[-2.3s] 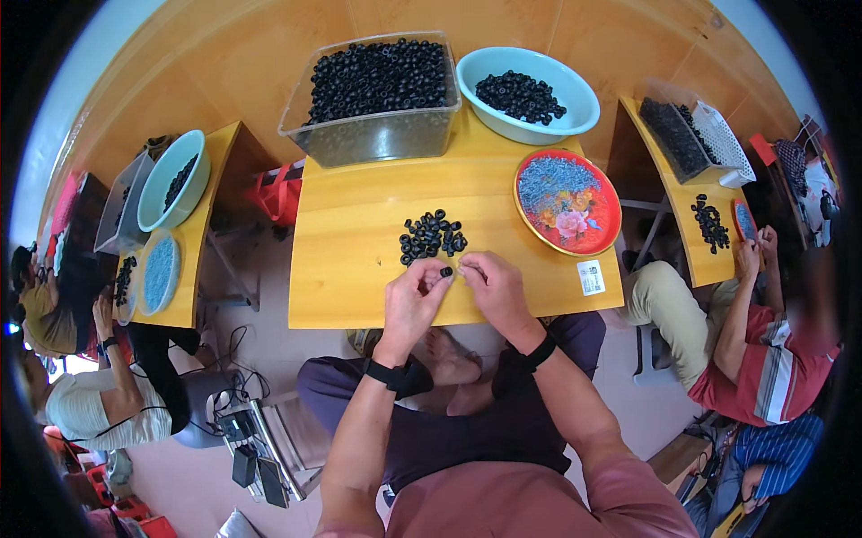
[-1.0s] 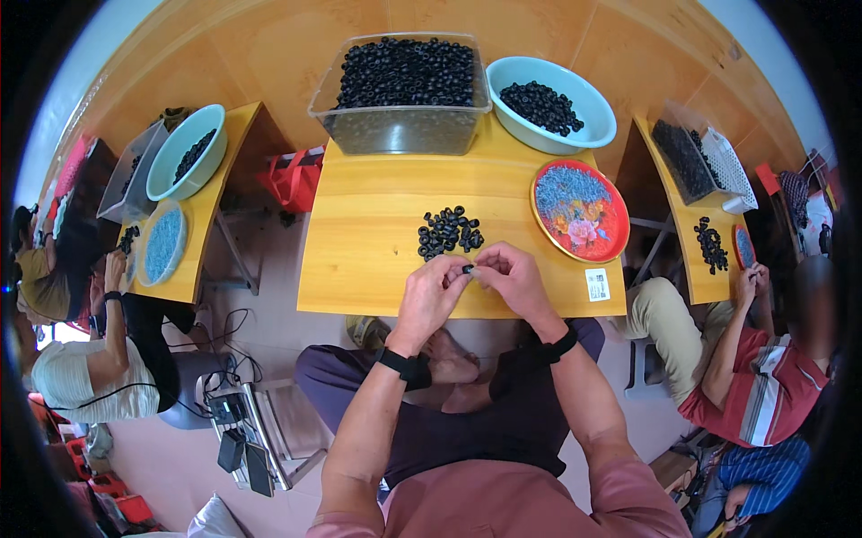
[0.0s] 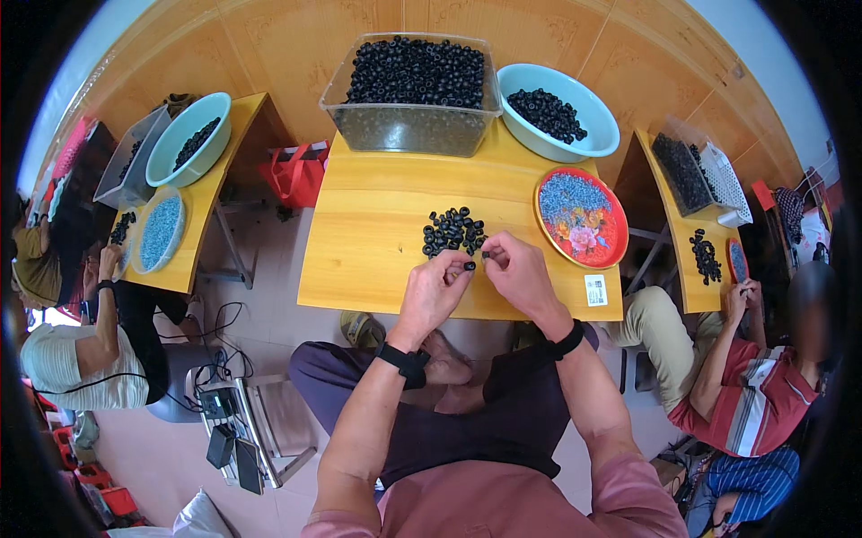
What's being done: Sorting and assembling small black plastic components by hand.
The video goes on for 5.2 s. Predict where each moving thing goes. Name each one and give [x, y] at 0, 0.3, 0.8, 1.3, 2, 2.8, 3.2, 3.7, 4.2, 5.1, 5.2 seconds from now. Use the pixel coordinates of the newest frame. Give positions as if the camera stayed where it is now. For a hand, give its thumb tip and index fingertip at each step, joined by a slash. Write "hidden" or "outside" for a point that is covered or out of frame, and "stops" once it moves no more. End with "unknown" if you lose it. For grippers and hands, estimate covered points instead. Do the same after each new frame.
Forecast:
small black plastic cap: [486, 254] [482, 266] [477, 269] [475, 267] [469, 263] [471, 269] hidden hidden hidden hidden hidden
left hand: [470, 272]/[467, 259] [469, 275]/[467, 263] [471, 275]/[468, 262] [471, 274]/[467, 263] [469, 269]/[461, 265] [471, 280]/[468, 260] [471, 282]/[469, 263] [463, 285]/[459, 275] [439, 247]/[449, 253] [452, 253]/[449, 268] [459, 257]/[456, 266]
right hand: [489, 257]/[490, 248] [487, 270]/[483, 259] [488, 272]/[484, 263] [486, 268]/[485, 261] [479, 262]/[474, 258] [476, 272]/[478, 266] [476, 274]/[478, 273] [465, 280]/[472, 277] [565, 168]/[561, 163] [486, 258]/[490, 248] [486, 258]/[490, 249]

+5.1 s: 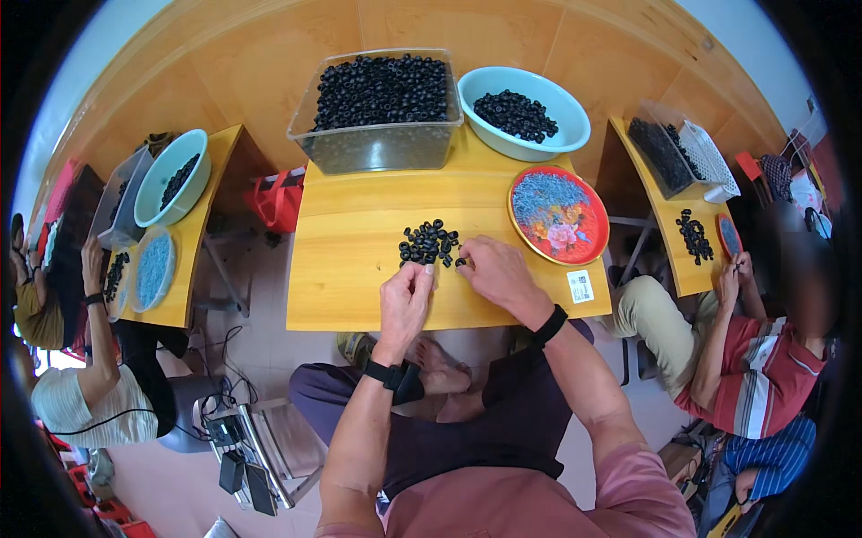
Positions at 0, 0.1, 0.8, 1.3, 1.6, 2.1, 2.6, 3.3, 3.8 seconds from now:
black plastic housing: [461, 261] [463, 265] [443, 281] stops
left hand: [429, 267]/[429, 282] [437, 270]/[435, 279] [443, 289]/[439, 279] stops
right hand: [465, 267]/[468, 257] [465, 268]/[468, 258] [499, 255]/[497, 250] [557, 248]/[558, 242] [568, 230]/[566, 226] [562, 233]/[561, 231] [561, 238]/[560, 232] [548, 245]/[552, 236] [553, 243]/[553, 241]

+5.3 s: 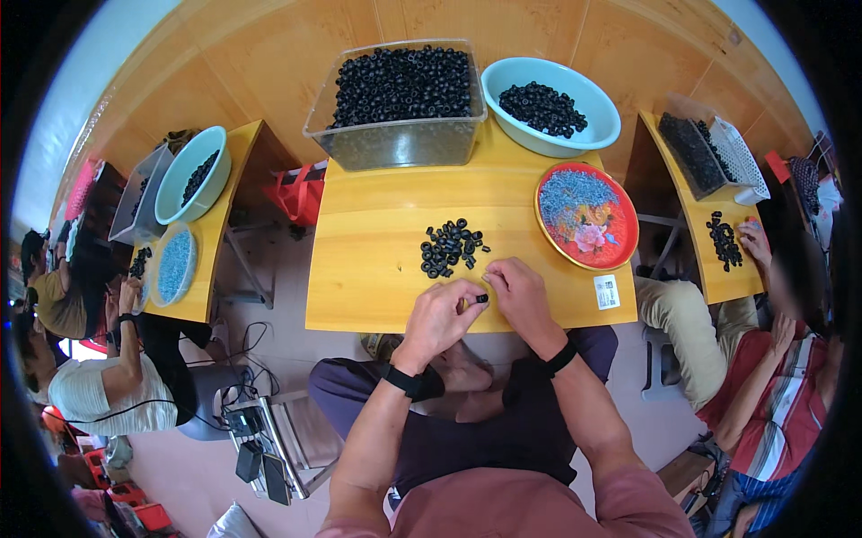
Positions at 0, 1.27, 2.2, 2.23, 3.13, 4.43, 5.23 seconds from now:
black plastic housing: [481, 299] [472, 283] [477, 272] [478, 273] [460, 281] [473, 281] [470, 275]
small black plastic cap: [486, 249] [486, 249] hidden hidden hidden [477, 281] [474, 275]
left hand: [483, 305]/[478, 294] [476, 289]/[469, 277] [481, 281]/[473, 269] [482, 281]/[473, 269] [464, 286]/[460, 275] [475, 286]/[468, 274] [471, 278]/[468, 274]
right hand: [488, 276]/[494, 272] [481, 286]/[482, 281] [491, 247]/[497, 237] [493, 246]/[499, 237] [487, 251]/[489, 248] [486, 282]/[486, 275] [480, 272]/[476, 267]

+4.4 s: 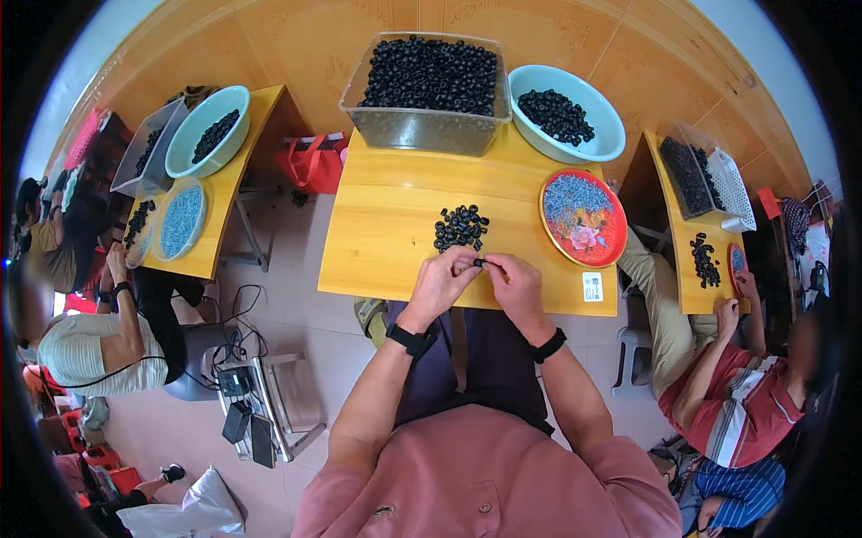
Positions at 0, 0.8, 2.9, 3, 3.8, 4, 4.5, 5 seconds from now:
left hand: [478, 267]/[473, 256] [475, 259]/[472, 256] [435, 235]/[451, 254] [430, 231]/[449, 249] [457, 241]/[457, 252] [463, 246]/[457, 254] [476, 259]/[468, 260] [471, 266]/[472, 256]
right hand: [489, 264]/[490, 259] [484, 255]/[481, 251] [576, 157]/[577, 141] [575, 156]/[577, 138] [491, 232]/[489, 226] [493, 239]/[491, 234] [484, 221]/[486, 217] [474, 260]/[475, 258]

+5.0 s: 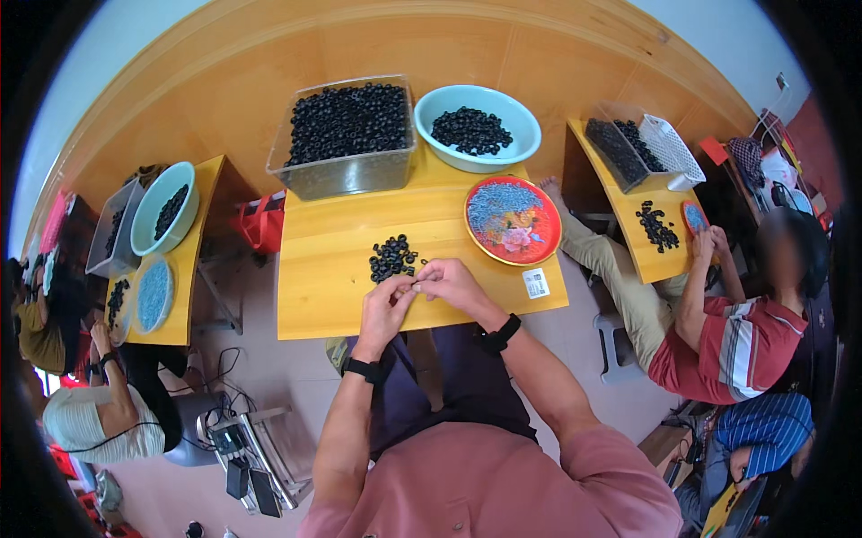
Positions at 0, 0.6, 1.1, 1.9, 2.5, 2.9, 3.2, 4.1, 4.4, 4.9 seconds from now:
right hand: [415, 285]/[417, 283] [454, 267]/[452, 264] [524, 236]/[522, 229] [433, 287]/[436, 278] [429, 288]/[431, 281] [419, 288]/[423, 280] stops

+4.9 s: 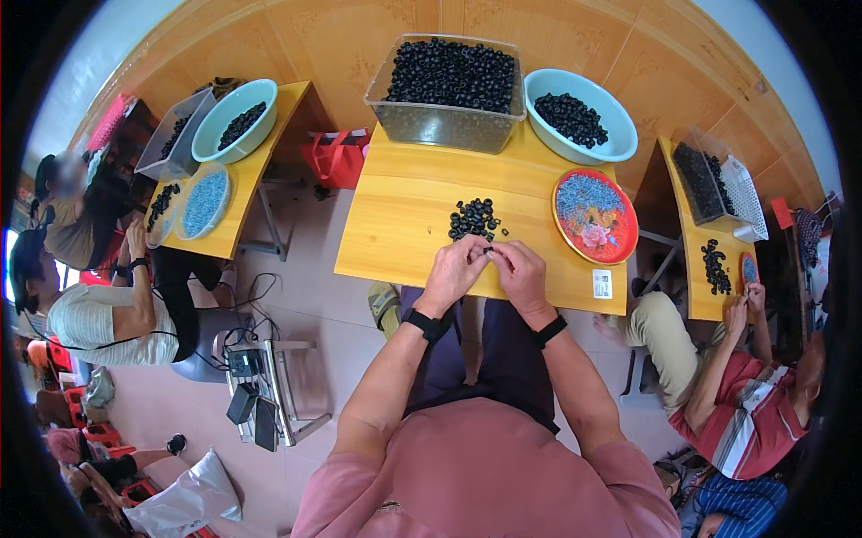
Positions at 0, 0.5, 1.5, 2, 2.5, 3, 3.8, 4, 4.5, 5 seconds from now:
small black plastic cap: [505, 231] [504, 232] [491, 249] [492, 249] [490, 248] [489, 250] [488, 248] [490, 251] [488, 258] [490, 258]
right hand: [494, 252]/[496, 246] [505, 236]/[512, 230] [499, 250]/[498, 245] [500, 249]/[499, 243] [498, 245]/[496, 241] [495, 244]/[493, 244] [494, 246]/[496, 240] [494, 252]/[495, 247] [491, 258]/[492, 257] [490, 258]/[492, 253]

